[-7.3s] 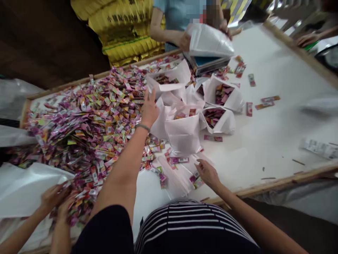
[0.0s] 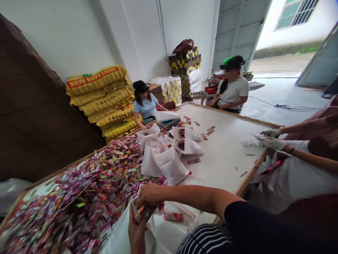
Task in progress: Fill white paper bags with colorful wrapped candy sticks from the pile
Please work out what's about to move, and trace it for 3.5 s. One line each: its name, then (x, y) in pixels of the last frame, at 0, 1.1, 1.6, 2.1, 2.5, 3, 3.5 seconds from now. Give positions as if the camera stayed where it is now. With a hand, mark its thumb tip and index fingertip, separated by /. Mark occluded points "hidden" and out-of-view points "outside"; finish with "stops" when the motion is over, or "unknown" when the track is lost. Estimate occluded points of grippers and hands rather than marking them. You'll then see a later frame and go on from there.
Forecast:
white paper bag: (142, 214) (129, 201) (139, 201) (137, 207) (131, 224) (128, 231) (126, 247)
right hand: (144, 204)/(139, 205) (137, 198)/(133, 184) (148, 181)/(148, 184) (202, 195)/(193, 193) (205, 197)/(198, 196) (186, 207)/(183, 205) (168, 207)/(162, 208)

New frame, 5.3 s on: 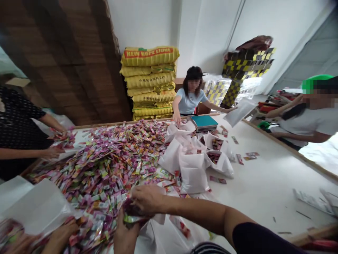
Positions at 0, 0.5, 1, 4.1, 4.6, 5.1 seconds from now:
white paper bag: (147, 210) (140, 201) (124, 244) (160, 212) (158, 208) (148, 163)
handful of wrapped candy sticks: (132, 210) (138, 200) (129, 236) (160, 219) hidden hidden
left hand: (136, 219)/(125, 205) (133, 213)/(120, 199) outside/(89, 250) (146, 233)/(150, 209) unknown
right hand: (133, 206)/(136, 203) (142, 171)/(141, 169) (135, 193)/(140, 176) (176, 198)/(179, 203) (170, 203)/(169, 206) (153, 163)/(150, 165)

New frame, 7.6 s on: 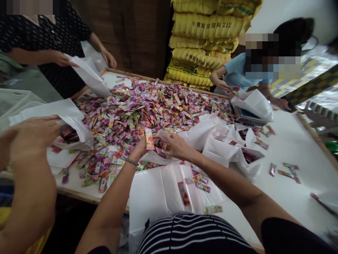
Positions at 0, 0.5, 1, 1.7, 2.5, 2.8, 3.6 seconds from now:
white paper bag: (158, 150) (193, 121) (221, 97) (219, 113) stops
left hand: (159, 142)/(160, 141) (151, 126)/(148, 123) (161, 160)/(158, 161) (172, 185)/(168, 173) (158, 191)/(163, 177) (163, 197)/(165, 185) (160, 191)/(163, 185)

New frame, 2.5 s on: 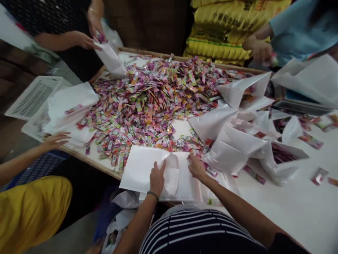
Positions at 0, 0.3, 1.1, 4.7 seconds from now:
white paper bag: (152, 171) (141, 170) (138, 163) (127, 173)
left hand: (158, 174)/(165, 161) (163, 178)/(167, 168) (162, 173)/(165, 169) (145, 147)/(144, 136)
right hand: (191, 164)/(187, 156) (156, 139)/(153, 135) (165, 129)/(164, 124) (164, 137)/(169, 138)

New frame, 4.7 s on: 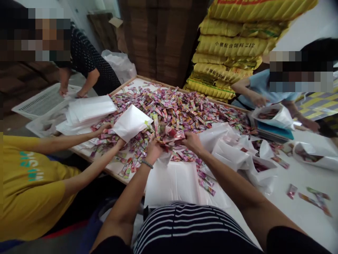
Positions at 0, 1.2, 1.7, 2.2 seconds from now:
white paper bag: (162, 154) (160, 145) (163, 146) (162, 153)
handful of wrapped candy sticks: (170, 135) (160, 145) hidden hidden
left hand: (163, 147)/(162, 139) (144, 146)/(149, 144) (165, 148)/(158, 132) (161, 147)/(162, 138)
right hand: (180, 140)/(183, 141) (171, 141)/(172, 139) unknown

